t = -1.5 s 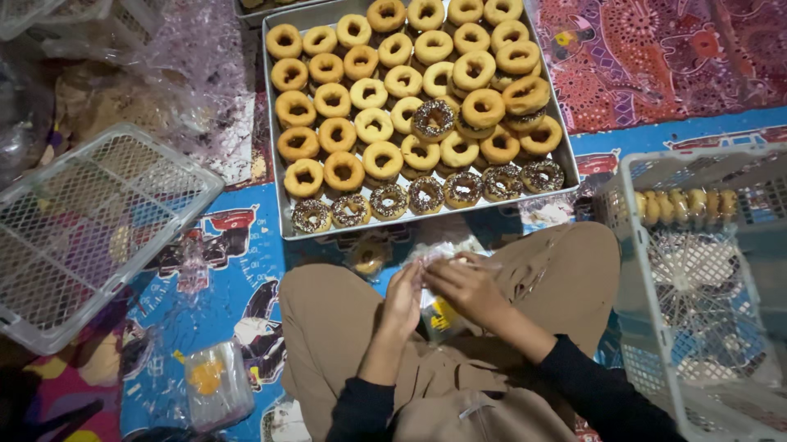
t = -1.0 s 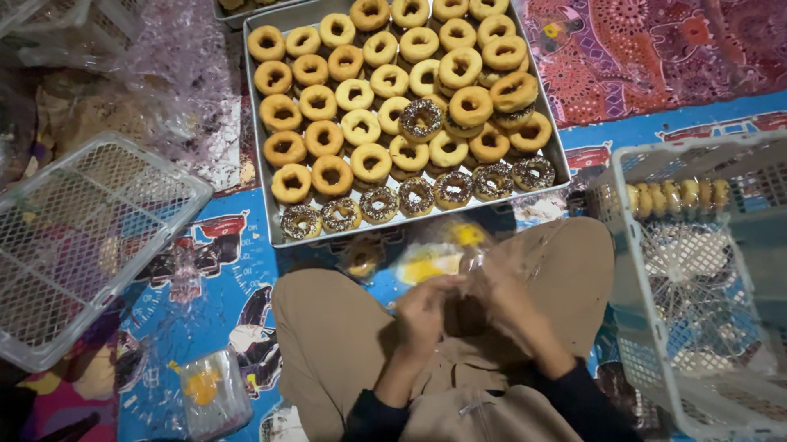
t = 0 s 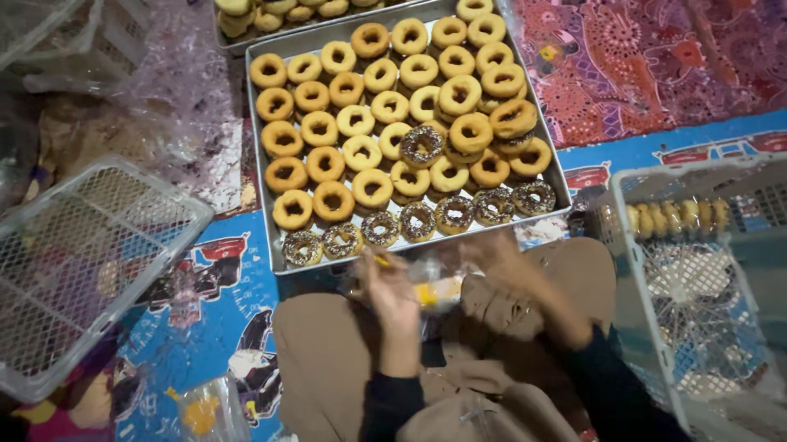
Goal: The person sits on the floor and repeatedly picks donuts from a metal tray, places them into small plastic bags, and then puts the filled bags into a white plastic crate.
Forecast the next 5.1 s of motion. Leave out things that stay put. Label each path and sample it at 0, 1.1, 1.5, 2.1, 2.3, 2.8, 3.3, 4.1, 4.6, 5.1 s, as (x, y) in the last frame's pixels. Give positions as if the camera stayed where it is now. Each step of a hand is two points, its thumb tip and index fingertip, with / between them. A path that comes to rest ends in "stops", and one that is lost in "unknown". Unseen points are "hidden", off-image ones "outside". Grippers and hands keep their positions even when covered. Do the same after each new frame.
donut in clear wrapper: (363, 285) (363, 285) (363, 285) (363, 285) (363, 285) (363, 285) (369, 289) (380, 296) (684, 251) (651, 275)
golden ring donut: (471, 131) (400, 292) (476, 390) (370, 415) (364, 379) (318, 367) (338, 319) (384, 292) (699, 251) (680, 246)
small clear bag with yellow logo: (384, 268) (392, 302) (482, 410) (367, 427) (363, 381) (318, 370) (338, 321) (384, 292) (700, 250) (680, 246)
left hand: (366, 251)/(369, 247) (385, 280)/(377, 261) (440, 352)/(426, 339) (354, 393)/(346, 382) (338, 331)/(336, 328) (306, 370)/(302, 369) (320, 321)/(315, 327) (369, 295)/(354, 286) (456, 306)/(468, 296) (434, 300)/(443, 293)
right hand: (451, 260)/(452, 245) (431, 313)/(444, 268) (483, 342)/(463, 306) (495, 304)/(486, 280) (403, 355)/(386, 319) (432, 340)/(419, 312) (365, 319)/(365, 327) (369, 292)/(403, 289) (672, 262)/(717, 243) (640, 249)/(631, 249)

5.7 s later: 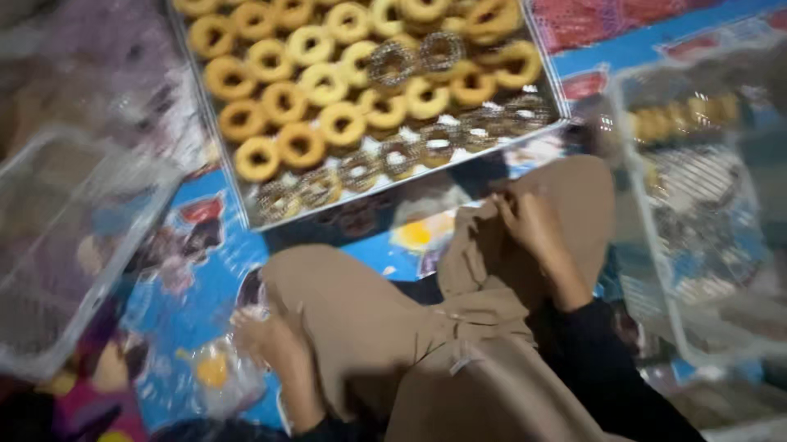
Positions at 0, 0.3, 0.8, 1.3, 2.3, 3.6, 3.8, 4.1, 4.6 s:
chocolate sprinkle donut: (392, 64) (392, 64) (392, 64) (392, 64) (383, 199) (411, 339) (380, 332) (356, 321) (346, 281)
small clear bag with yellow logo: (421, 232) (411, 231) (410, 225) (435, 246) (292, 215) (402, 378) (374, 366) (354, 331) (344, 285)
left hand: (304, 297)/(277, 288) (405, 245)/(392, 228) (411, 226)/(393, 226) (433, 233)/(439, 227) (254, 209)/(271, 190) (394, 342)/(388, 343) (370, 368)/(365, 357) (324, 278)/(324, 270) (335, 280)/(331, 285)
right hand: (498, 201)/(504, 198) (436, 222)/(438, 217) (422, 206)/(418, 199) (455, 264)/(437, 240) (378, 228)/(408, 121) (415, 350)/(411, 342) (443, 259)/(436, 255) (410, 299)/(384, 243) (398, 223)/(407, 223)

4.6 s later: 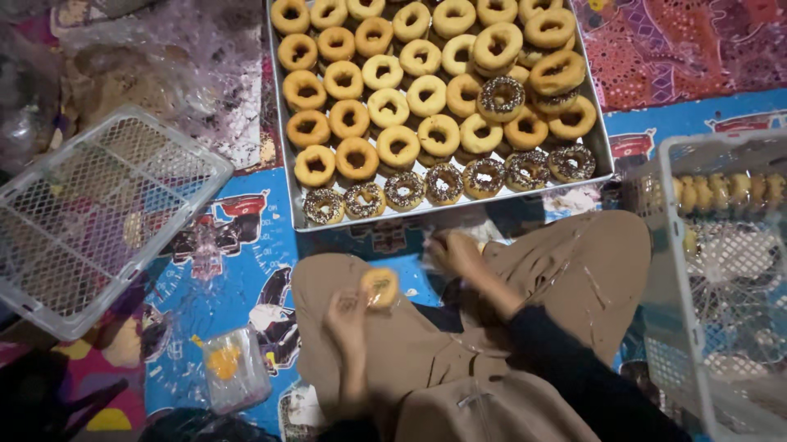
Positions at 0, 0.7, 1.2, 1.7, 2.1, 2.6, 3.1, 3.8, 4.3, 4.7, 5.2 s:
chocolate sprinkle donut: (379, 287) (390, 243) stops
chocolate sprinkle donut: (500, 97) (500, 97) (506, 94) (414, 230) (412, 254) (498, 350) (433, 346) (379, 323) hidden hidden hidden
small clear bag with yellow logo: (378, 290) (390, 243) (390, 243) (390, 243) (390, 243) (390, 243) (390, 243) (390, 243) (390, 243) (390, 243) hidden
small clear bag with yellow logo: (440, 249) (522, 239) (376, 211) (403, 220) (407, 251) (497, 347) (431, 344) (380, 326) hidden hidden hidden
small clear bag with yellow logo: hidden hidden hidden hidden hidden hidden hidden (453, 257) (448, 255) (515, 235) (387, 217)
left hand: (367, 286)/(362, 291) (509, 280)/(483, 245) (344, 208)/(362, 198) (387, 220)/(364, 181) (413, 249)/(389, 231) (459, 314)/(451, 300) (409, 369)/(414, 361) (360, 327)/(356, 334) (404, 237)/(394, 236) (489, 272)/(456, 241) (362, 215)/(375, 207)
right hand: (432, 243)/(440, 244) (491, 284)/(485, 255) (484, 116)/(514, 73) (432, 260)/(465, 185) (438, 254)/(462, 204) (509, 327)/(497, 299) (511, 272)/(497, 245) (413, 316)/(415, 332) (430, 225)/(428, 214) (484, 312)/(470, 282) (555, 73)/(538, 52)

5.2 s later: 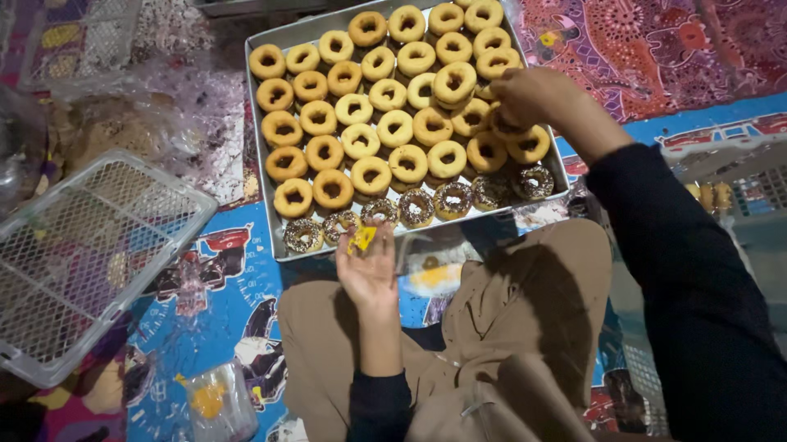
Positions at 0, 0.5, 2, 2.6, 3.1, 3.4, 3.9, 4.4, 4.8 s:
chocolate sprinkle donut: (370, 269) (370, 269) hidden (377, 279) (518, 337) (548, 356) (691, 229) (677, 251) (677, 251)
chocolate sprinkle donut: hidden hidden hidden (379, 279) (516, 319) (546, 341) (710, 227) (694, 251) (694, 251)
golden ring donut: (507, 98) (446, 272) (363, 299) (378, 280) (519, 302) (550, 323) (728, 229) (711, 251) (711, 251)
small clear bag with yellow logo: hidden hidden hidden hidden (520, 336) (549, 356) (693, 228) (676, 248) (676, 248)
small clear bag with yellow logo: hidden hidden hidden hidden (514, 320) (544, 342) (709, 228) (693, 247) (693, 247)
small clear bag with yellow logo: (364, 242) (429, 260) (362, 298) (378, 280) (519, 303) (550, 323) (728, 229) (709, 247) (709, 247)
small clear bag with yellow logo: hidden hidden hidden hidden hidden hidden hidden (446, 274) (431, 287)
left hand: (342, 241)/(354, 233) (388, 248)/(393, 226) (338, 302)/(333, 299) (370, 270)/(356, 275) (525, 348)/(472, 289) (561, 368)/(513, 291) (592, 273)/(565, 222) (430, 362)/(429, 350) (282, 378)/(259, 380)
right hand: (510, 106)/(494, 88) (435, 287)/(471, 233) (374, 302)/(376, 298) (386, 263)/(412, 259) (531, 351)/(533, 292) (540, 360)/(545, 309) (682, 236)/(733, 212) (650, 326)/(636, 317) (416, 268)/(416, 246)

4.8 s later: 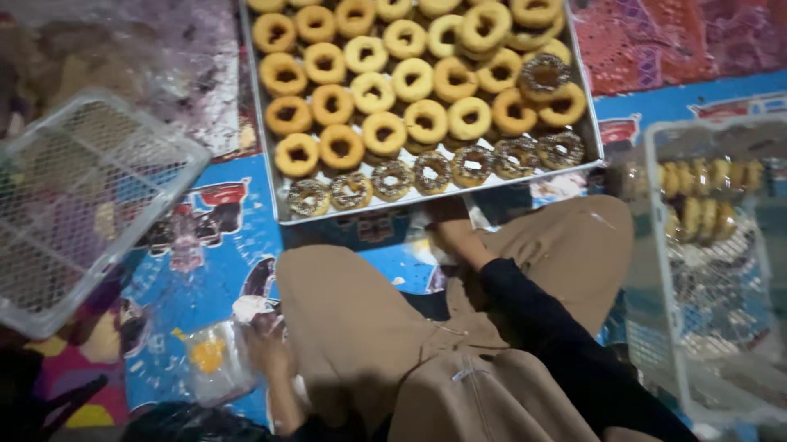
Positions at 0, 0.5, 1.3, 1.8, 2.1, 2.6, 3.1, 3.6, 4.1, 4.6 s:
chocolate sprinkle donut: (545, 76) (545, 76) (487, 183) (426, 223) (478, 328) (445, 318) (358, 274) (371, 250) (385, 225) (385, 225)
golden ring donut: (561, 104) (561, 104) (561, 104) (561, 104) (561, 104) (561, 104) (561, 104) (561, 104) (561, 104) (573, 115)
small clear bag with yellow logo: (440, 246) (474, 255) (391, 188) (416, 227) (480, 337) (449, 328) (360, 280) (372, 252) (385, 225) (385, 225)
small clear bag with yellow logo: hidden hidden hidden hidden hidden hidden (446, 245) (437, 234) (504, 230) (404, 190)
left hand: (286, 328)/(263, 328) (479, 251)/(480, 250) (370, 180)/(383, 167) (412, 228)/(372, 191) (450, 280)/(442, 271) (416, 331)/(420, 320) (343, 290)/(338, 296) (386, 221)/(379, 207) (470, 250)/(456, 223) (371, 178)/(386, 174)
right hand: (426, 225)/(427, 202) (479, 270)/(475, 259) (484, 219)/(536, 146) (447, 253)/(480, 205) (483, 291)/(464, 231) (493, 299)/(481, 279) (381, 284)/(384, 290) (438, 197)/(431, 180) (481, 266)/(492, 230) (555, 133)/(593, 98)

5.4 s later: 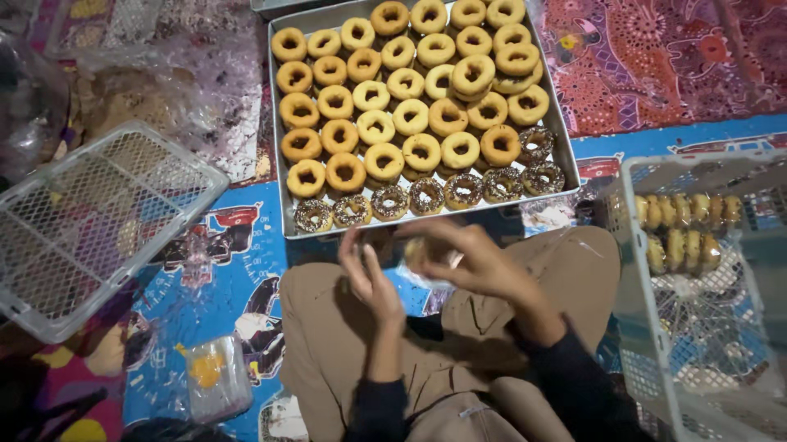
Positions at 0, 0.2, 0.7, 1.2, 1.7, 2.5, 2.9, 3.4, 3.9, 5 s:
golden ring donut: (424, 254) (459, 312) (411, 313) (352, 301) (349, 278) (345, 246) stops
golden-brown ring donut: (499, 145) (499, 145) (499, 145) (499, 145) (499, 145) (499, 145) (496, 142) (415, 228) (439, 302) (351, 323)
small clear bag with yellow logo: (421, 255) (459, 313) (410, 313) (351, 305) (349, 280) (345, 246) stops
small clear bag with yellow logo: hidden hidden hidden (428, 267) (420, 267) (444, 244) (371, 206) (390, 217) (438, 317) (350, 324)
left hand: (377, 242)/(377, 222) (426, 282)/(416, 268) (392, 306)/(388, 302) (335, 303)/(326, 315) (360, 242)/(363, 226) (428, 234)/(421, 223) (339, 195)/(353, 185) (369, 218)/(372, 177) (409, 262)/(412, 247) (332, 335)/(332, 343)
right hand: (418, 271)/(402, 233) (461, 270)/(439, 236) (474, 286)/(463, 261) (373, 298)/(377, 315) (422, 238)/(422, 219) (454, 271)/(444, 236) (482, 140)/(509, 114) (424, 247)/(442, 203) (447, 264)/(429, 216) (365, 329)/(374, 337)

